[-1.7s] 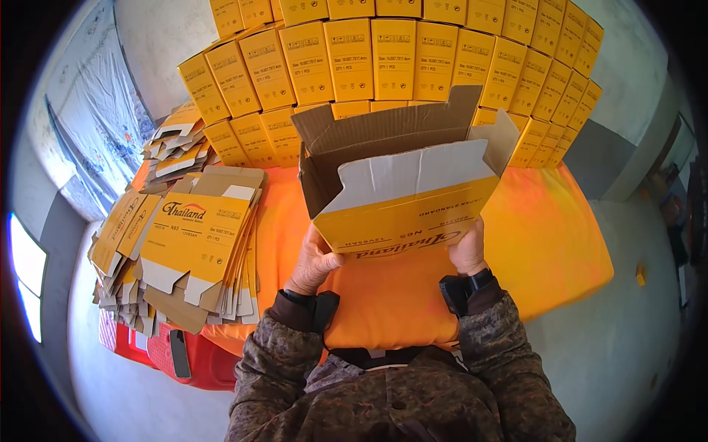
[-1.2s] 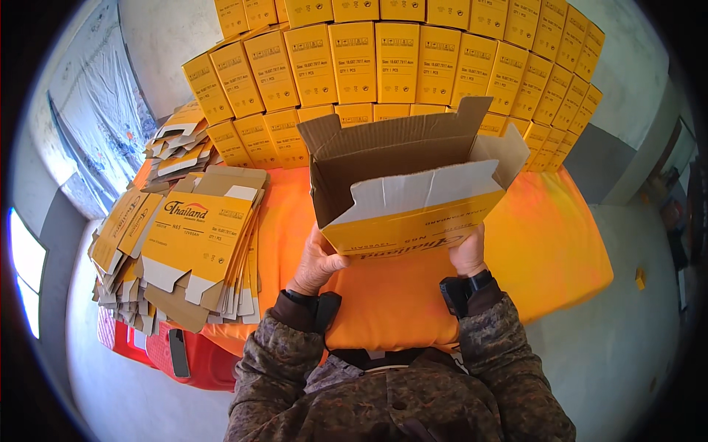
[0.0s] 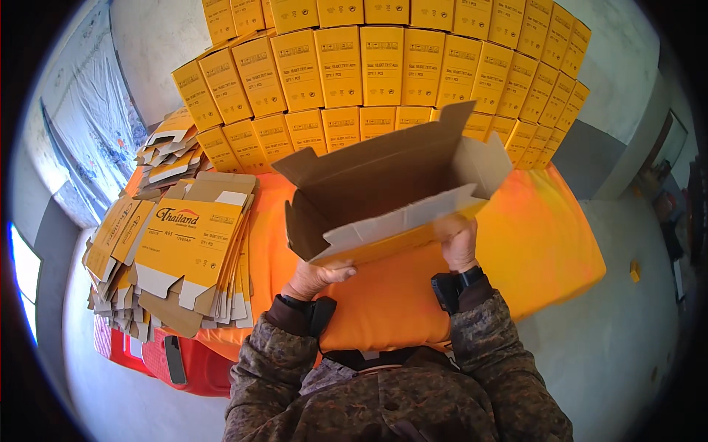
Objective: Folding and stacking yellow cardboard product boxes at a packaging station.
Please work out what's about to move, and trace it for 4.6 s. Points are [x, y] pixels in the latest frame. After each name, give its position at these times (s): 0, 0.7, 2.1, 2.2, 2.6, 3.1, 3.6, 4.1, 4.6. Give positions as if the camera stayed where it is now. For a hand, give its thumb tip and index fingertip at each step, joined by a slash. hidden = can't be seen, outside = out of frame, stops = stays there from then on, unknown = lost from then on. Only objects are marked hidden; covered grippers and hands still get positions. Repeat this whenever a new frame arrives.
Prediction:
yellow cardboard box: [385, 197] [291, 176] [370, 255] [361, 247] [367, 241] [377, 214] [382, 212] [392, 207] [390, 207]
left hand: [353, 274]/[340, 235] [324, 244]/[290, 224] [315, 297]/[307, 237] [296, 310]/[303, 237] [296, 292]/[316, 242] [328, 282]/[311, 218] [321, 255]/[322, 226] [326, 275]/[323, 213] [338, 274]/[334, 222]
right hand: [455, 212]/[450, 199] [397, 234]/[396, 211] [427, 235]/[404, 230] [425, 239]/[406, 233] [425, 239]/[402, 225] [471, 210]/[435, 192] [461, 217]/[439, 197] [463, 219]/[444, 203] [464, 212]/[457, 196]

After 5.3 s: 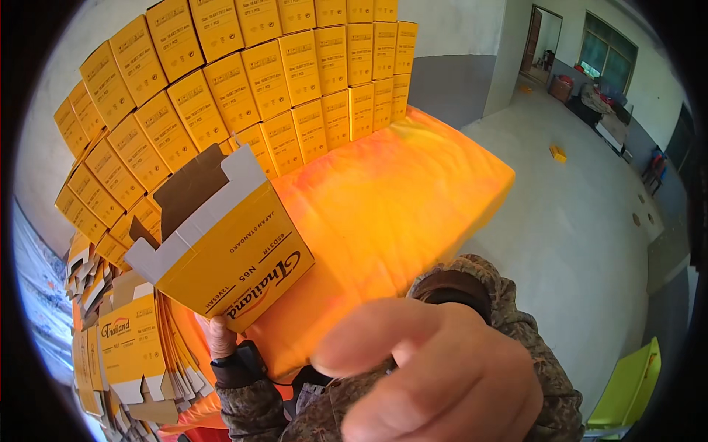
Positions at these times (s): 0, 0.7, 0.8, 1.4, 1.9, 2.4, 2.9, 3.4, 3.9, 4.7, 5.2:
yellow cardboard box: [225, 243] [219, 244] [224, 233] [231, 241] [239, 240] [263, 247] [275, 264] [279, 284] [275, 288] [280, 271] [279, 260]
left hand: [217, 320]/[212, 283] [214, 324]/[208, 288] [218, 317]/[213, 282] [225, 317]/[218, 275] [232, 322]/[216, 277] [260, 338]/[228, 282] [271, 340]/[231, 285] [232, 382]/[195, 276] [207, 309]/[187, 287] [194, 282]/[181, 259] [236, 299]/[240, 275]
right hand: outside outside outside outside [365, 331]/[346, 345] [308, 234]/[297, 176] [306, 283]/[283, 228] [315, 297]/[265, 272] [304, 305]/[261, 289] [259, 322]/[252, 302] [273, 301]/[266, 284]

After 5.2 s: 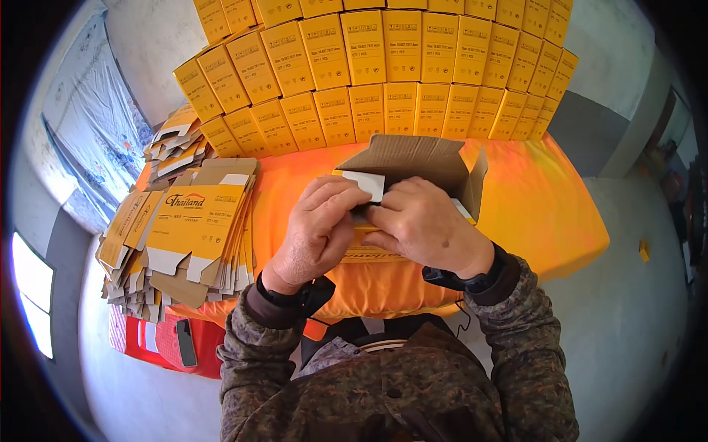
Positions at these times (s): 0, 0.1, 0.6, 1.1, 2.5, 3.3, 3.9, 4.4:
yellow cardboard box: [404, 204] [407, 204] [409, 209] [405, 215] [403, 223] [402, 223] [401, 226] [393, 238]
left hand: [345, 219]/[367, 199] [372, 225]/[378, 196] [387, 236]/[380, 189] [386, 237]/[380, 197] [370, 218]/[366, 181] [367, 213]/[370, 182] [386, 262]/[375, 198] [378, 285]/[352, 208]
right hand: [374, 238]/[377, 220] [387, 247]/[389, 226] [478, 198]/[474, 169] [452, 208]/[441, 186] [437, 214]/[433, 188] [428, 210]/[410, 179] [411, 214]/[391, 186] [438, 269]/[414, 211]

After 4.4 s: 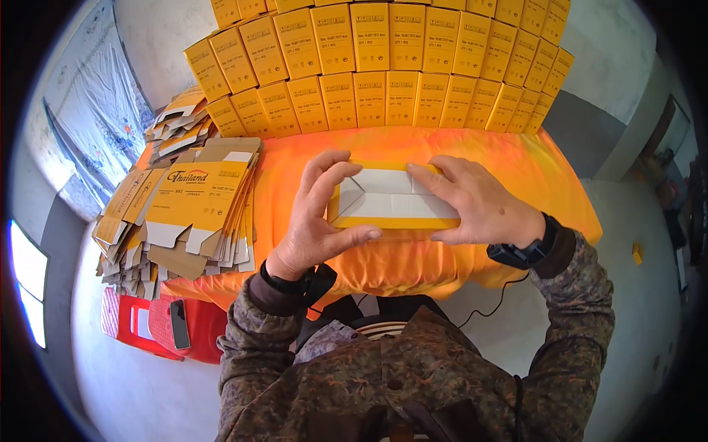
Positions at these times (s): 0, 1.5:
yellow cardboard box: [395, 197] [395, 176]
left hand: [381, 241]/[357, 167] [358, 190]/[319, 149]
right hand: [437, 231]/[415, 171] [444, 145]/[435, 131]

